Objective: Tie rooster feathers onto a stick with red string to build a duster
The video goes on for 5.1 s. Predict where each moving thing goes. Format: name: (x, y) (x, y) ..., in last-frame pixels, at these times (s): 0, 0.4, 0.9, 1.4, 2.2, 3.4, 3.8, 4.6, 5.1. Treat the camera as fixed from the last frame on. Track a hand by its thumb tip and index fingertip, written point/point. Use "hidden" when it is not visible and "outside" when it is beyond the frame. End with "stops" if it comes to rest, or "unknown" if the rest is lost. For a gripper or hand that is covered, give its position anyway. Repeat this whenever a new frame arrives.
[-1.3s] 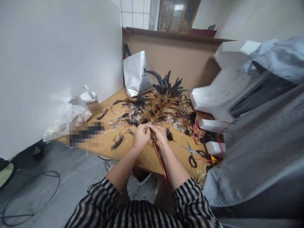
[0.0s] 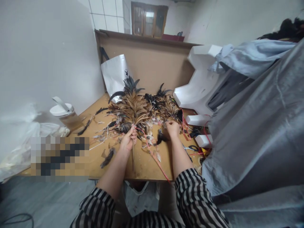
rooster feather duster on a stick: (133, 110) (136, 110) (135, 111) (135, 110) (140, 110) (142, 111) (141, 111) (139, 107) (145, 110)
red string: (157, 162) (159, 161) (158, 162) (159, 161) (153, 157) (150, 157) (153, 158) hidden hidden
brown rooster feather: hidden hidden (168, 116) (168, 114) (142, 119) hidden hidden hidden hidden
left hand: (134, 129)/(134, 127) (136, 128)/(136, 128) (135, 129)/(135, 128) (135, 130)/(136, 128) (139, 130)/(140, 129) (141, 130)/(143, 132) (140, 130)/(141, 133) (136, 130)/(138, 126) (142, 134)/(142, 126)
right hand: (167, 122)/(167, 125) (168, 125)/(169, 127) (165, 124)/(168, 126) (166, 122)/(169, 123) (141, 128)/(141, 129) (140, 129)/(141, 129) (140, 128)/(140, 131) (139, 131)/(139, 134) (142, 129)/(142, 132)

